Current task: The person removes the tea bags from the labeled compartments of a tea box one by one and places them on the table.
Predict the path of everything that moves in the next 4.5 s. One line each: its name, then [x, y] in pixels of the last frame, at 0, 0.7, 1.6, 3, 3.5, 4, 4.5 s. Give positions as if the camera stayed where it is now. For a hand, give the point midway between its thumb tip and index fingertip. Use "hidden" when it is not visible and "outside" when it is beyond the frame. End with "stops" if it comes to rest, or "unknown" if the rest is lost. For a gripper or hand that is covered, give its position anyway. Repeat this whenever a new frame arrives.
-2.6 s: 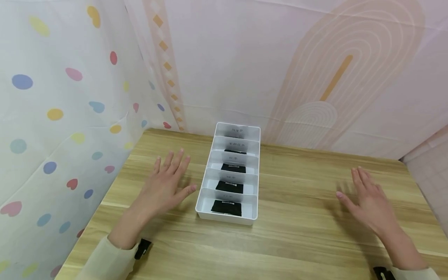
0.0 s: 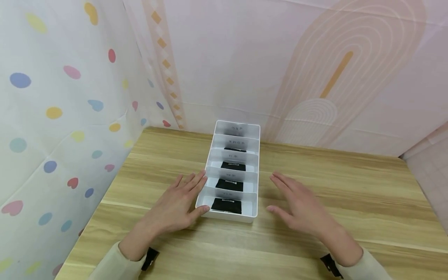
black and white tea bag: [227, 205] [227, 205] [223, 205] [224, 210] [226, 210] [231, 206] [239, 193]
right hand: [259, 189] [232, 202] [219, 212] [222, 215] [223, 212] [227, 200] [238, 187]

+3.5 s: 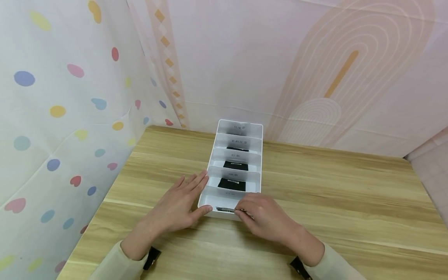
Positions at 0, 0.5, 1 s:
black and white tea bag: [228, 210] [233, 205] [242, 193]
right hand: [225, 212] [229, 200] [240, 187]

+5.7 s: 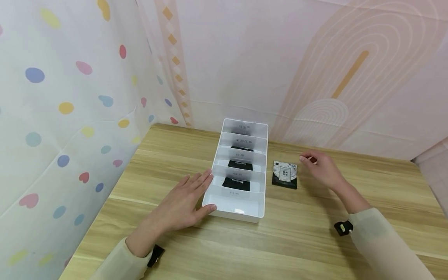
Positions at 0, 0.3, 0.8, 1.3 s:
right hand: [288, 156] [289, 157] [285, 161] [273, 169]

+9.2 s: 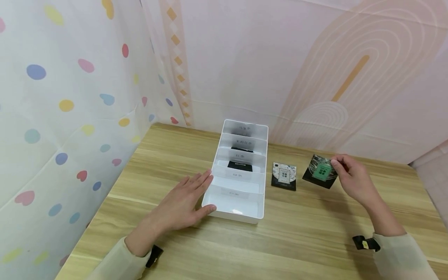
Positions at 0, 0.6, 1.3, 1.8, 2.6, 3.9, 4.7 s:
black and green tea bag: [321, 171] [319, 178] [315, 181] stops
right hand: [320, 162] [316, 167] [308, 169] [306, 170] [308, 167] [287, 164] [263, 162]

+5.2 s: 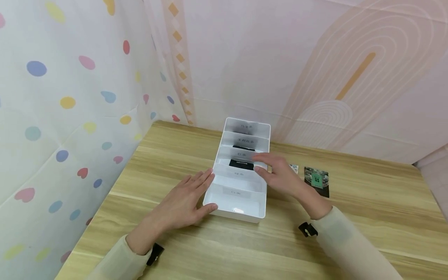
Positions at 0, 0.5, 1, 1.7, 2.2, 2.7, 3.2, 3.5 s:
black and red tea bag: [242, 165] [242, 165] [238, 164] [240, 166] [240, 164] [243, 164] [248, 163] [255, 160]
right hand: [242, 163] [232, 165] [231, 170] [233, 170] [233, 167] [236, 164] [242, 160] [250, 157]

